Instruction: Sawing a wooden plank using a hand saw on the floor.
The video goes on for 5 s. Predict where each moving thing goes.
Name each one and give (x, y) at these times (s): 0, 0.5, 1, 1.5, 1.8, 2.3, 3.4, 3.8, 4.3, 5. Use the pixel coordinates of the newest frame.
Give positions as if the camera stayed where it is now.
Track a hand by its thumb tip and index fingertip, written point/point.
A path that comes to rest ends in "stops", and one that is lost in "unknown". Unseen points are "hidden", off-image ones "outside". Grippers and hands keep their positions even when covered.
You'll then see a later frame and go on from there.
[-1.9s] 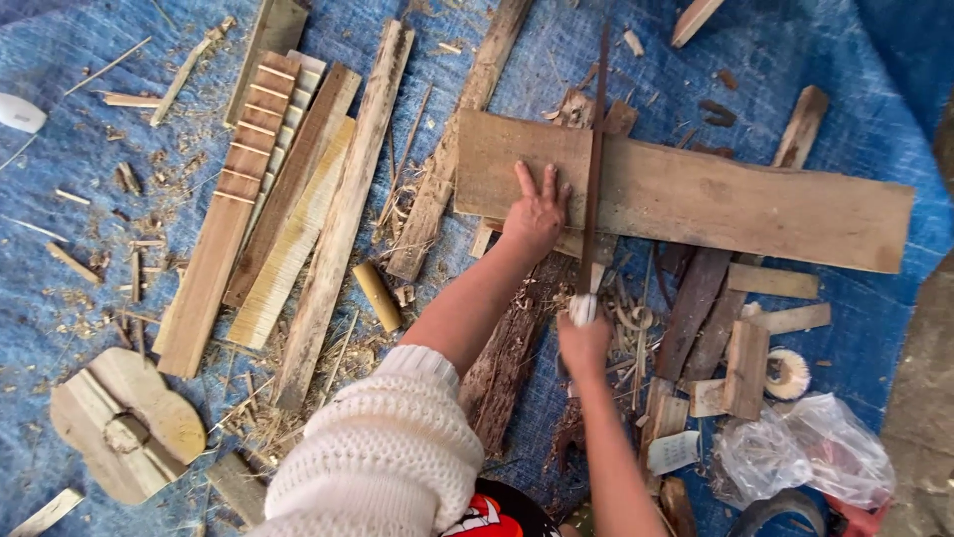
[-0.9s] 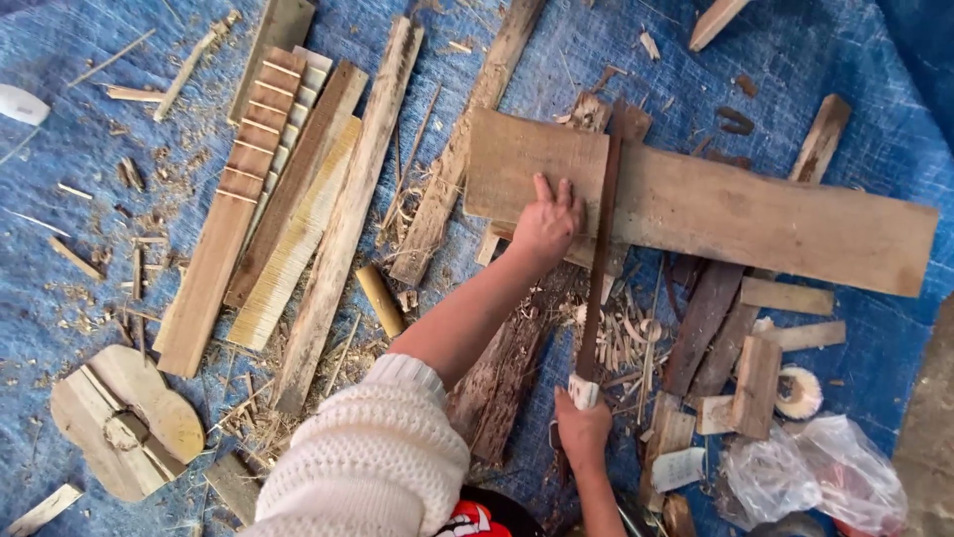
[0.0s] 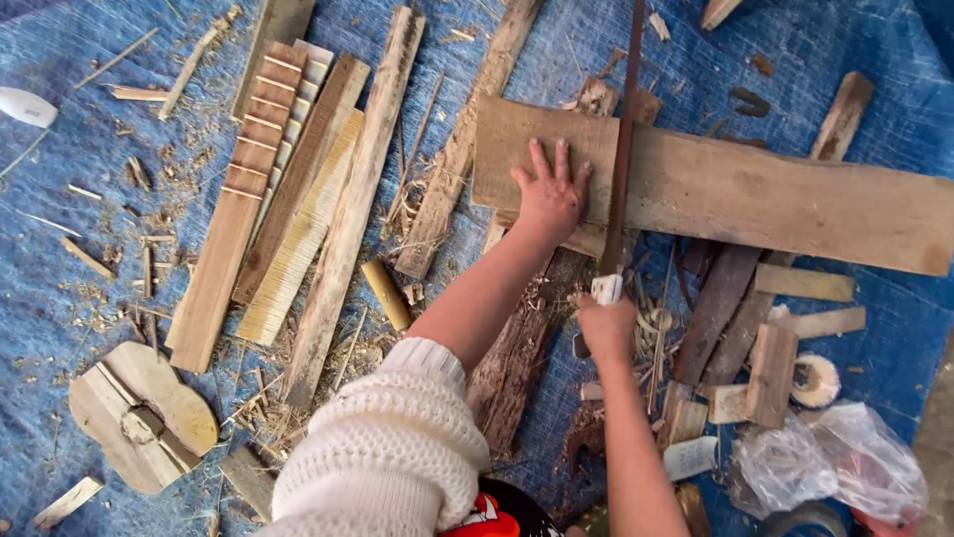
hand saw with rusty blade and white handle: (622, 169) (609, 274) (625, 153) (605, 291) (622, 161) (614, 251) (610, 281) (623, 187) (617, 240) (628, 146)
right hand: (583, 299)/(604, 296) (554, 393)/(578, 397) (582, 281)/(602, 283) (565, 409)/(575, 414) (576, 285)/(587, 292) (554, 381)/(582, 382) (564, 404)/(569, 414) (566, 314)/(598, 319) (556, 369)/(587, 369) (587, 270)/(616, 265)

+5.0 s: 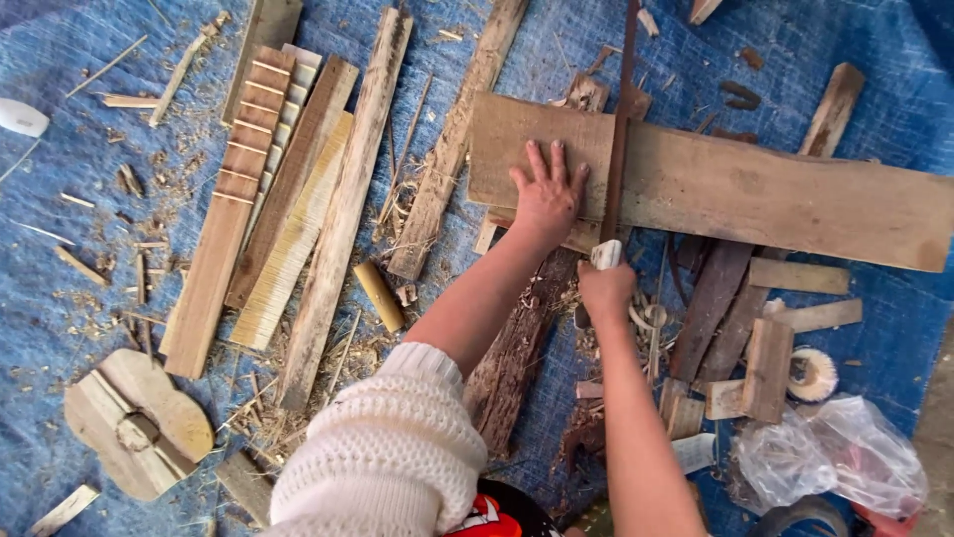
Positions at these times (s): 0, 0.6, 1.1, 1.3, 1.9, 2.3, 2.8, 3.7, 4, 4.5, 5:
hand saw with rusty blade and white handle: (620, 140) (605, 285) (622, 143) (616, 199) (616, 189) (620, 169) (605, 293) (616, 172) (617, 199) (605, 256) (613, 191)
wide brown wooden plank: (711, 185) (708, 193) (711, 187) (714, 191) (704, 193) (709, 195) (708, 195) (712, 206) (719, 208) (708, 201) (711, 205)
right hand: (581, 265)/(611, 260) (558, 405)/(583, 405) (584, 269)/(601, 268) (564, 331)/(590, 330) (568, 315)/(590, 319) (575, 304)/(589, 307) (558, 413)/(568, 414) (575, 296)/(579, 300) (564, 319)/(591, 325) (563, 378)/(570, 381) (566, 322)/(596, 317)

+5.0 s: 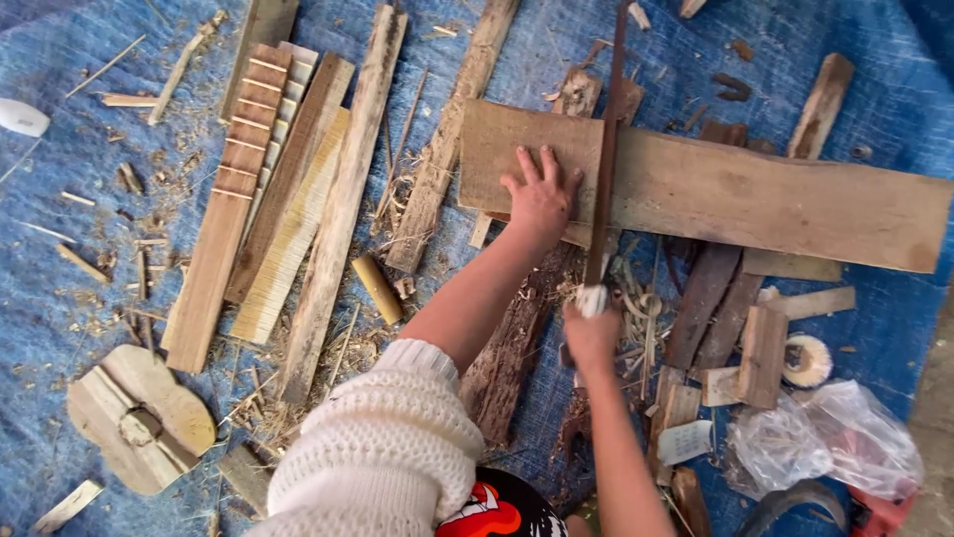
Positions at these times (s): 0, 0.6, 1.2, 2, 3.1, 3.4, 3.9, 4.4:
hand saw with rusty blade and white handle: (605, 179) (605, 190) (597, 273) (606, 186) (606, 207) (600, 275) (611, 139) (602, 273)
right hand: (561, 309)/(591, 304) (563, 312)/(574, 319) (557, 397)/(563, 404) (558, 316)/(579, 317) (567, 333)/(572, 340) (562, 394)/(569, 399) (576, 262)/(597, 263) (560, 390)/(582, 392)

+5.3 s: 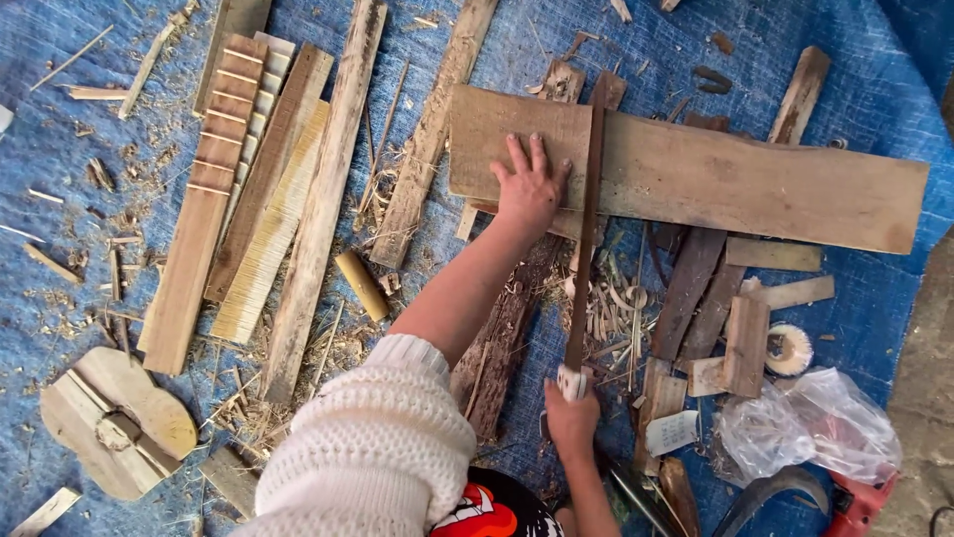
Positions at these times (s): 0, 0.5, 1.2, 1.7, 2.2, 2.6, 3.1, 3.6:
hand saw with rusty blade and white handle: (586, 261) (593, 151) (587, 258) (598, 151) (587, 257) (597, 142) (587, 264) (599, 144)
right hand: (547, 383)/(554, 390) (558, 272)/(576, 268) (544, 374)/(582, 375) (558, 280)/(579, 278) (551, 375)/(559, 379) (562, 262)/(584, 256) (549, 379)/(579, 379) (562, 261)/(588, 259)

